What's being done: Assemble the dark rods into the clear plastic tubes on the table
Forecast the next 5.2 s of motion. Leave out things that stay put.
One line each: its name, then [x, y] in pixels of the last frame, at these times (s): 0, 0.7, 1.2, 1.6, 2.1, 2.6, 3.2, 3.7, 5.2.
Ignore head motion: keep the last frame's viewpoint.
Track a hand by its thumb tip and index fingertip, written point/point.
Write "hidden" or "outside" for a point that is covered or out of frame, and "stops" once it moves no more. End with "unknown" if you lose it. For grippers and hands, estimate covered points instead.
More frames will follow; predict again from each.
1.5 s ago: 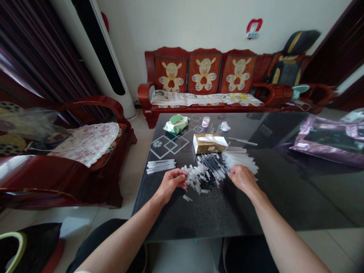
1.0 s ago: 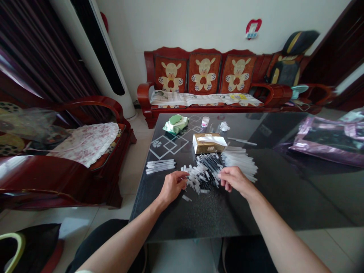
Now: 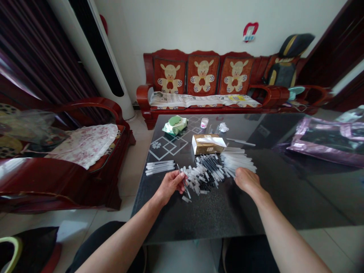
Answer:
clear plastic pen tube: [235, 177] [216, 167] [212, 166] [210, 169] [195, 180] [184, 199] [181, 187] [184, 188] [186, 176]
dark ink refill rod: [183, 181] [191, 196] [191, 198] [195, 182] hidden hidden hidden hidden hidden
small black pen tip: hidden hidden hidden hidden hidden hidden hidden [209, 172] [198, 178]
left hand: [185, 173]/[187, 179] [195, 186]/[200, 193] [198, 190]/[204, 197] [195, 183]/[197, 183] [181, 169]/[190, 179] [189, 176]/[191, 182] [181, 171]/[183, 169] [184, 173]/[185, 171] [177, 168]/[175, 169]
right hand: [238, 178]/[236, 178] [216, 166]/[216, 170] [212, 167]/[212, 170] [207, 170]/[209, 173] [194, 179]/[195, 182] [186, 188]/[186, 195] [197, 183]/[198, 188] [212, 174]/[208, 173] [201, 179]/[198, 177]

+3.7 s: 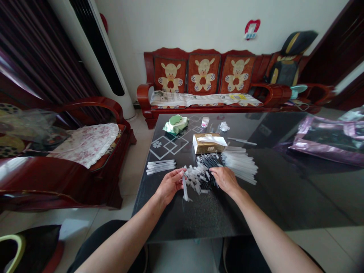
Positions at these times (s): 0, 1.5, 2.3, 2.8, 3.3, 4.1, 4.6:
clear plastic pen tube: [185, 187] [188, 175] [188, 174] [189, 174] stops
small black pen tip: [210, 171] [199, 177] [198, 177] [200, 176] [202, 175] [201, 175] hidden
left hand: [184, 173]/[186, 170] [178, 168]/[175, 168] stops
right hand: [213, 173]/[209, 172] [202, 178]/[199, 176] [199, 178]/[199, 176] [201, 174]/[201, 175] [202, 172]/[202, 177] [203, 173]/[203, 173] [203, 171]/[203, 179]

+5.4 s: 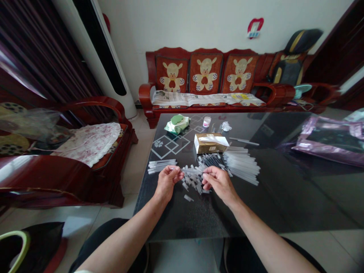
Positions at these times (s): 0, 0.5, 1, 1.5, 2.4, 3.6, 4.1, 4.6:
clear plastic pen tube: [192, 172] [192, 172] [192, 172] [193, 173] [201, 174] [195, 175] [190, 177] [187, 180]
small clear pen cap: [188, 198] [188, 198] [188, 198] [188, 198] [189, 198] [183, 170] [182, 171] [181, 174]
left hand: [180, 168]/[177, 169] [180, 168]/[177, 169] [180, 168]/[177, 169] [181, 168]/[178, 169] [190, 195]/[191, 192] [184, 170]/[185, 171] stops
right hand: [204, 173]/[203, 175] [204, 172]/[203, 179] [205, 171]/[203, 179] [205, 171]/[204, 181] [209, 170]/[207, 174] [205, 177]/[203, 183] [196, 181]/[195, 186] [192, 184]/[193, 191]

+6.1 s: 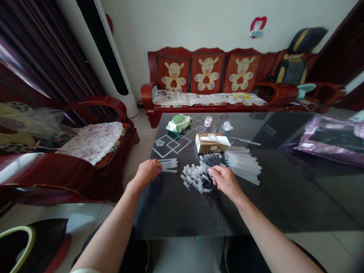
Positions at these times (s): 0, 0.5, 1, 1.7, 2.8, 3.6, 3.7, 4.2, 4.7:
clear plastic pen tube: hidden hidden hidden hidden [236, 172] [206, 191] [201, 195] [194, 186] [192, 185]
left hand: [159, 171]/[161, 170] [159, 172]/[161, 170] [162, 168]/[164, 166] [170, 167]/[171, 167] [174, 169]/[175, 169] [201, 184]/[203, 184] [200, 182]/[201, 188] [191, 173]/[193, 180] [190, 171]/[192, 178]
right hand: [210, 169]/[210, 177] [234, 159]/[232, 163] [244, 171]/[242, 172] [247, 176]/[243, 175] [243, 176]/[240, 173] [205, 187]/[205, 187] [199, 188]/[199, 189] [228, 170]/[226, 171] [223, 169]/[224, 172]

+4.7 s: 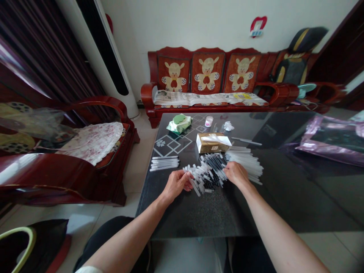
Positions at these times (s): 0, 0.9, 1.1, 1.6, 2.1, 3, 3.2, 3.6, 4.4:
clear plastic pen tube: [194, 185] [178, 167] [179, 166] [183, 170] [196, 180] [192, 175] stops
dark ink refill rod: [222, 170] [208, 181] [207, 181] [204, 180] [202, 183] hidden hidden hidden hidden
left hand: [192, 172]/[193, 179] [171, 159]/[176, 163] [170, 159]/[175, 163] [176, 162]/[180, 166] [186, 171]/[190, 175] [180, 169]/[183, 170] stops
right hand: [224, 169]/[226, 172] [216, 187]/[218, 188] [216, 188]/[217, 189] [215, 190]/[216, 192] [205, 182]/[208, 187] [210, 174]/[212, 176] [213, 171]/[214, 174] [208, 174]/[209, 172] [218, 170]/[217, 171]

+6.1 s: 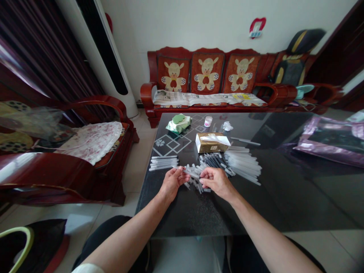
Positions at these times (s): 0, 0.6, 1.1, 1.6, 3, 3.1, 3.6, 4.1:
right hand: [200, 180]/[201, 179] [200, 180]/[202, 177] [201, 175]/[201, 177] [200, 176]/[202, 176] [202, 172]/[201, 179] stops

